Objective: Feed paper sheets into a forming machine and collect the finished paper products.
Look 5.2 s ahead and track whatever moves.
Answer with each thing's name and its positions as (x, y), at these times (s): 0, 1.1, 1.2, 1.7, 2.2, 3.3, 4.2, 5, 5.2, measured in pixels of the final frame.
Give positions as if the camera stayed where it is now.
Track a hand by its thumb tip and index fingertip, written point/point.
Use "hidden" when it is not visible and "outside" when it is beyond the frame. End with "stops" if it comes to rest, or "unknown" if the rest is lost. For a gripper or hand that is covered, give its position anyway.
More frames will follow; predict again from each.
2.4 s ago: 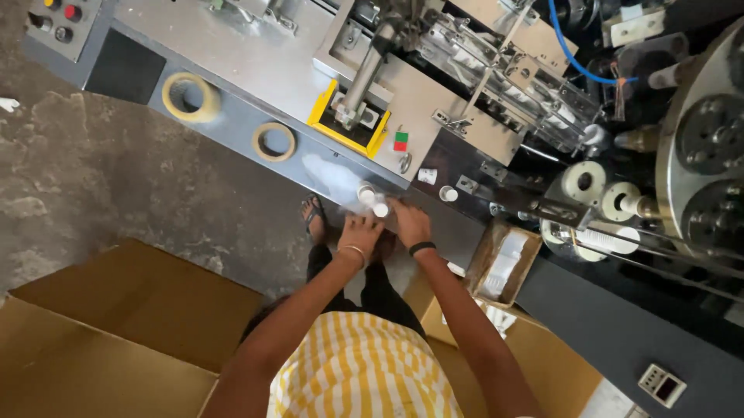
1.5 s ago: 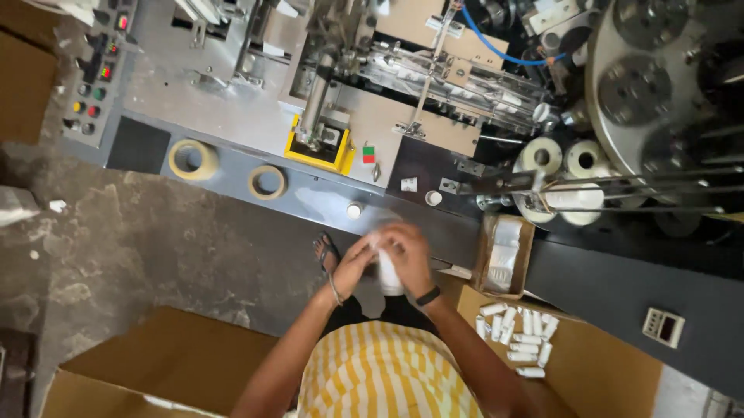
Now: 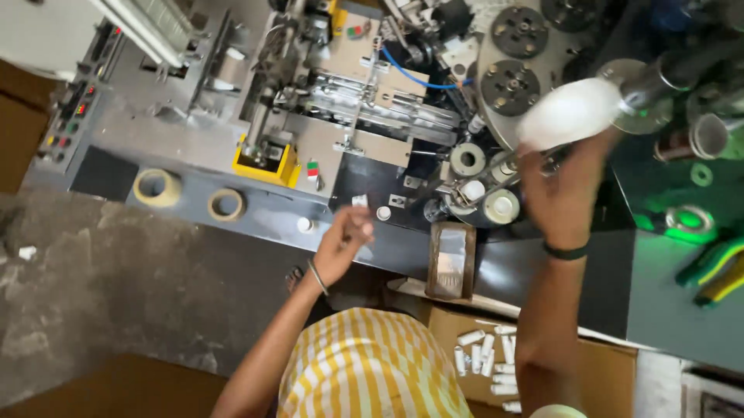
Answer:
long white paper cup stack: (568, 114) (305, 220) (304, 219) (314, 217) (348, 228) (332, 232) (337, 239) stops
small white paper cup: (359, 202) (375, 195) (387, 203) (362, 204) hidden hidden hidden hidden hidden
left hand: (368, 231)/(366, 213) (285, 207)/(289, 213) (286, 205)/(289, 212) (297, 205)/(299, 210) (300, 230)/(297, 234) (288, 267)/(285, 258) (288, 303)/(279, 299) (368, 300)/(362, 291) (389, 293)/(379, 278)
right hand: (512, 156)/(575, 120) (361, 196)/(373, 185) (372, 199)/(388, 192) (371, 191)/(365, 190) (329, 229)/(343, 216) (325, 235)/(336, 222) (453, 258)/(459, 250) (453, 264)/(451, 263) (462, 262)/(462, 260)

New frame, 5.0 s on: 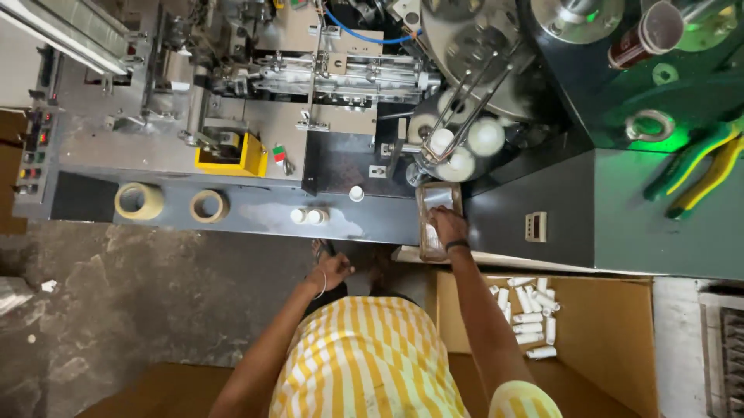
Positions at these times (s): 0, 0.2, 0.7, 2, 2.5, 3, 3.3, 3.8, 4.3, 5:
long white paper cup stack: (316, 217) (316, 217) (316, 217) (316, 217) (328, 233) (320, 241) (312, 248) (392, 264) hidden hidden
clear plastic sleeve: (435, 232) (437, 228) (355, 220) (268, 253) (319, 228) (314, 234) (308, 239) (387, 262) hidden hidden
short white paper cup stack: hidden hidden hidden hidden hidden (439, 139) (439, 139) (439, 139) (441, 138) (337, 153)
left hand: (353, 268)/(346, 260) (368, 257)/(359, 244) (363, 234)/(365, 238) (305, 272)/(301, 276) (317, 260)/(323, 241) (323, 260)/(325, 253) (307, 223)/(314, 213) (372, 257)/(372, 256) (359, 279)/(355, 271) (325, 278)/(319, 275)
right hand: (431, 219)/(429, 218) (434, 214)/(434, 212) (381, 216)/(392, 209) (297, 284)/(288, 283) (330, 239)/(326, 224) (279, 284)/(284, 278) (318, 202)/(319, 197) (385, 278)/(384, 256) (429, 154)/(467, 126) (334, 168)/(326, 127)

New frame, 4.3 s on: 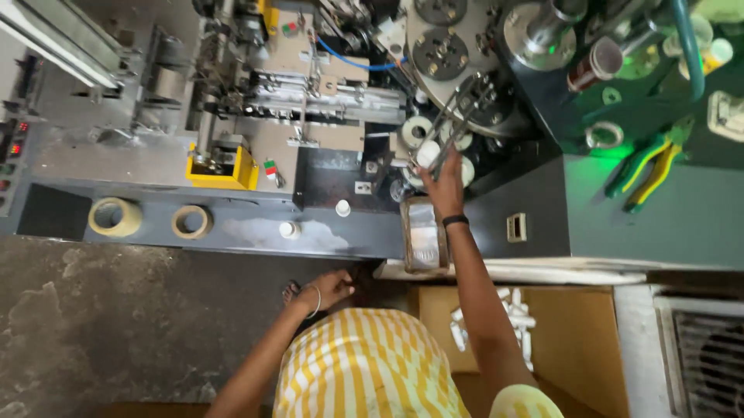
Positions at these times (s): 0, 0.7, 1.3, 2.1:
short white paper cup stack: (428, 154) (335, 166) (328, 221) (317, 233)
left hand: (352, 289)/(347, 282) (318, 290)/(311, 288) (266, 357)/(265, 352) (173, 387)/(175, 390)
right hand: (418, 168)/(451, 143) (334, 180)/(326, 142) (327, 228)/(322, 210) (296, 282)/(305, 280)

